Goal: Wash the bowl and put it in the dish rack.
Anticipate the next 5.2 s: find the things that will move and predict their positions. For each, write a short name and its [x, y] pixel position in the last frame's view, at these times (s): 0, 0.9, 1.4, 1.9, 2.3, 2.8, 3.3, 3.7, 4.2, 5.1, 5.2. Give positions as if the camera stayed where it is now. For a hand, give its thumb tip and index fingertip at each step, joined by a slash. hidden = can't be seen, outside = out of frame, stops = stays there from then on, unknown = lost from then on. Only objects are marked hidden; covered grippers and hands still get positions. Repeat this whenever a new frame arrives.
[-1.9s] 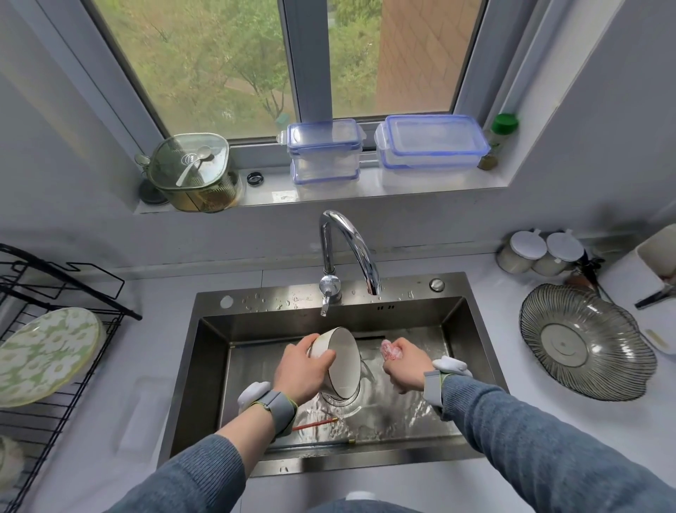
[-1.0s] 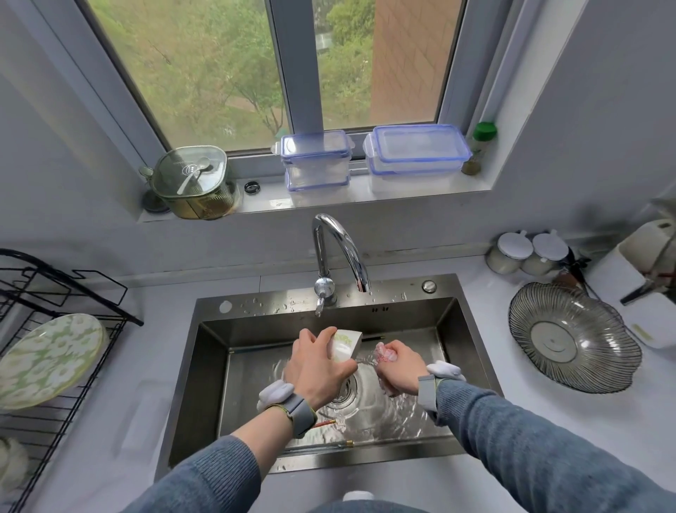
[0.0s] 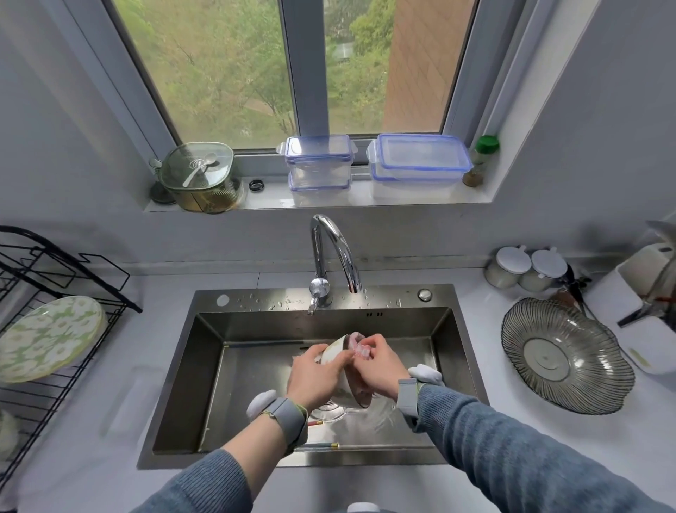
white patterned bowl: [341, 368] [352, 349] [340, 341] [335, 334] [346, 350] [356, 352] [358, 350] [348, 334] [357, 363] [373, 370] [372, 365]
pink dishcloth: [360, 358] [360, 339] [352, 355] [390, 346] [376, 384] [383, 359] [386, 360] [359, 377] [382, 344] [388, 338] [396, 333]
left hand: [353, 348]/[334, 348] [346, 330]/[350, 334] [327, 320]/[330, 323] [309, 320]/[319, 321] [324, 367]/[329, 362] [359, 368]/[355, 365] [357, 355]/[360, 347] [347, 342]/[349, 337] [359, 361]/[360, 361] [373, 390]/[361, 381] [367, 361]/[354, 347]
right hand: [351, 355]/[361, 348] [364, 348]/[349, 334] [346, 358]/[352, 360] [387, 331]/[397, 349] [367, 325]/[359, 348] [371, 321]/[378, 343] [370, 325]/[359, 333] [364, 366]/[343, 364] [376, 332]/[371, 351] [392, 352]/[374, 346] [396, 349]/[381, 340]

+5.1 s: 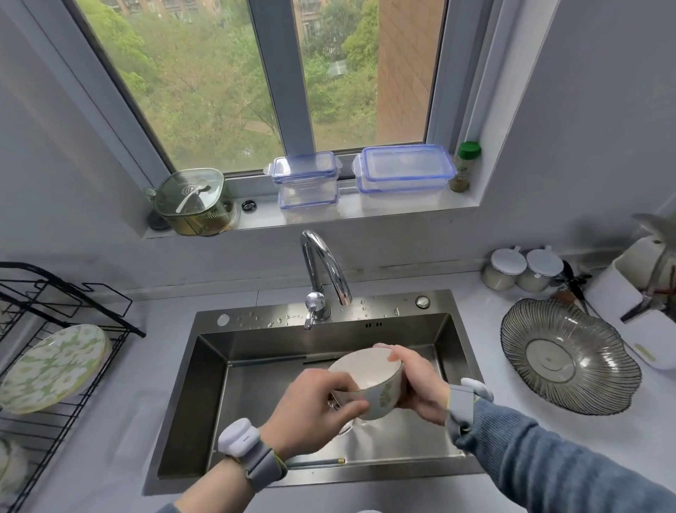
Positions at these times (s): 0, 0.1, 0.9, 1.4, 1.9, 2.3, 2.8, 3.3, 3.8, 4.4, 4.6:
white patterned bowl: [368, 382] [366, 377] [356, 421] [340, 366] [340, 379] [332, 380] [324, 383] [315, 350] [340, 386] [344, 395] [347, 394]
pink dishcloth: [382, 348] [389, 342] [341, 365] [373, 413] [380, 403] [349, 368] [355, 380] [324, 405] [358, 356] [342, 353] [342, 353]
left hand: [365, 402]/[355, 394] [358, 373]/[346, 359] [334, 384]/[331, 358] [309, 383]/[310, 361] [366, 420]/[358, 390] [344, 392]/[341, 408] [326, 384]/[332, 378] [314, 360]/[320, 356] [345, 384]/[346, 385] [347, 421]/[325, 420] [344, 422]/[337, 419]
right hand: [386, 362]/[369, 357] [389, 359]/[375, 351] [337, 376]/[329, 359] [363, 378]/[362, 380] [364, 373]/[370, 375] [343, 383]/[337, 372] [338, 344]/[326, 357] [324, 398]/[303, 391] [363, 366]/[347, 354] [349, 343]/[333, 362] [355, 356]/[338, 367]

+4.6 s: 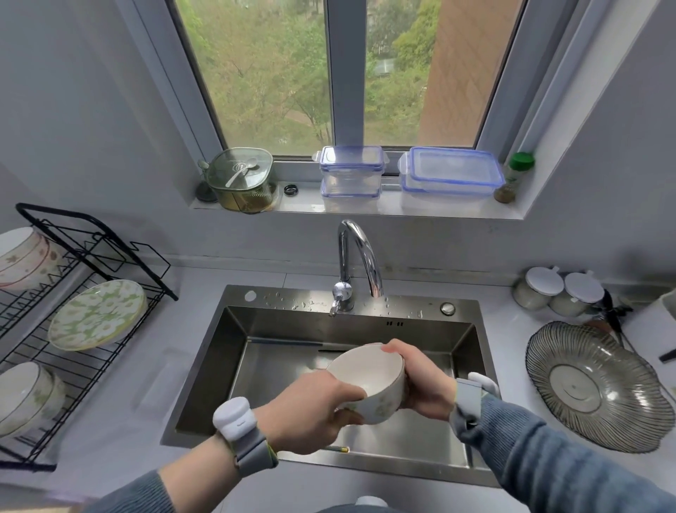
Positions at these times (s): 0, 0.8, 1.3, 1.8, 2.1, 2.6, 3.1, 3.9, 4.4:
white patterned bowl: [368, 383] [350, 387] [305, 393] [261, 359] [228, 343] [145, 304] [98, 270] [101, 350] [10, 369]
pink dishcloth: [366, 343] [366, 343] [343, 367] [278, 400] [261, 375] [148, 283] [176, 281] [197, 335] [155, 366]
left hand: [363, 408]/[356, 404] [309, 382]/[334, 358] [268, 382]/[285, 385] [234, 393]/[250, 365] [213, 360]/[212, 321] [150, 315]/[150, 324] [91, 282]/[107, 279] [108, 372]/[110, 376] [10, 403]/[32, 393]
right hand: [379, 348]/[360, 356] [367, 366]/[359, 356] [323, 377]/[332, 386] [271, 368]/[275, 371] [247, 332]/[254, 342] [139, 309]/[135, 299] [158, 249]/[152, 263] [195, 316]/[196, 335] [143, 351]/[157, 367]

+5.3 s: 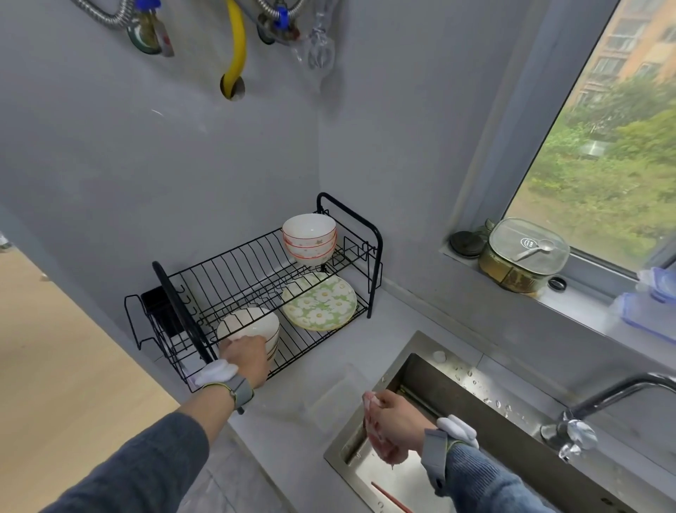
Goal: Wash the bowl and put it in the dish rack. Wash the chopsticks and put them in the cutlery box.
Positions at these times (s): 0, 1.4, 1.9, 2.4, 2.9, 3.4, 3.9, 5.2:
pink dishcloth: [380, 432] hidden outside outside [531, 512] outside outside outside
bunch of colored chopsticks: [391, 497] [391, 497] outside outside outside outside outside [484, 478]
left hand: [252, 358]/[260, 354] outside outside [460, 475]/[455, 467] [441, 432]/[446, 420] [417, 471]/[419, 474] outside [478, 472]/[490, 480]
right hand: [374, 398]/[372, 413] outside outside outside outside/[539, 497] outside outside outside

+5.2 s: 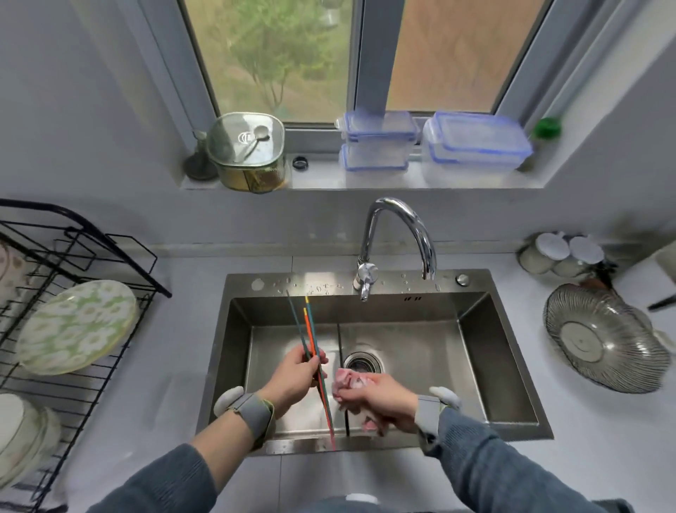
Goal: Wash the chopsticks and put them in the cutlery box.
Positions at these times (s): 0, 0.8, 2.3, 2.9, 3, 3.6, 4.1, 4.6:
pink dishcloth: [353, 386] [317, 400] [288, 378] [285, 358] [276, 366] [257, 397] [263, 373] [252, 380]
bunch of colored chopsticks: [315, 362] [288, 387] [270, 438] [284, 371] [280, 360] [255, 332] [265, 387] [263, 404]
left hand: [313, 358]/[322, 358] [294, 372]/[298, 378] [302, 400]/[299, 411] [295, 337]/[313, 346] [283, 324]/[294, 346] [256, 312]/[256, 325] [286, 352]/[287, 373] [291, 382]/[288, 401]
right hand: [340, 399]/[342, 396] [311, 403]/[314, 402] [298, 368]/[292, 365] [299, 363]/[294, 347] [291, 368]/[287, 360] [276, 388]/[270, 389] [288, 361]/[285, 360] [278, 358]/[274, 359]

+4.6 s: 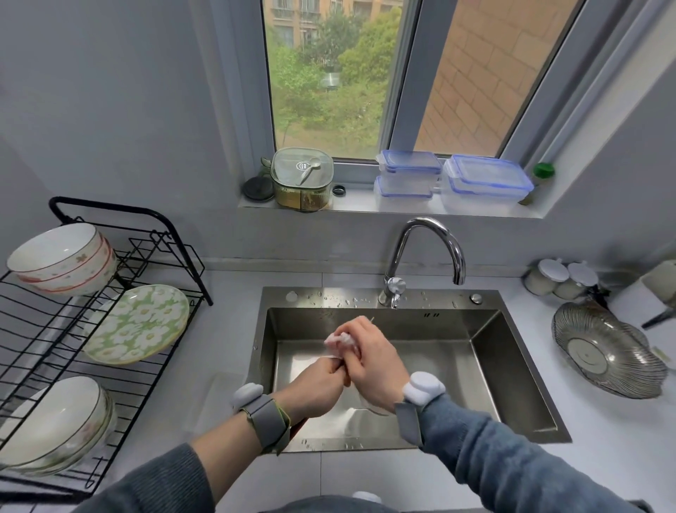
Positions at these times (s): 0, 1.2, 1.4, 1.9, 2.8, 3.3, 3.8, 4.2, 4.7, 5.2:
pink dishcloth: [339, 342] [371, 324] [373, 333] [393, 382] [532, 466] hidden hidden hidden hidden hidden
bunch of colored chopsticks: [327, 381] [330, 378] [326, 355] [347, 337] [507, 359] [589, 312] outside outside outside outside
left hand: [346, 367]/[348, 380] [343, 366]/[343, 384] [330, 334]/[338, 342] [341, 315]/[352, 321] [514, 360]/[513, 378] [587, 322]/[570, 320] [617, 275]/[617, 272] [592, 278]/[592, 277] [592, 288]/[594, 287] [584, 307]/[581, 304]
right hand: [340, 341]/[336, 342] [376, 325]/[373, 325] [373, 336]/[371, 332] [389, 389]/[386, 391] [523, 356]/[516, 351] [611, 294]/[605, 297] outside outside outside outside

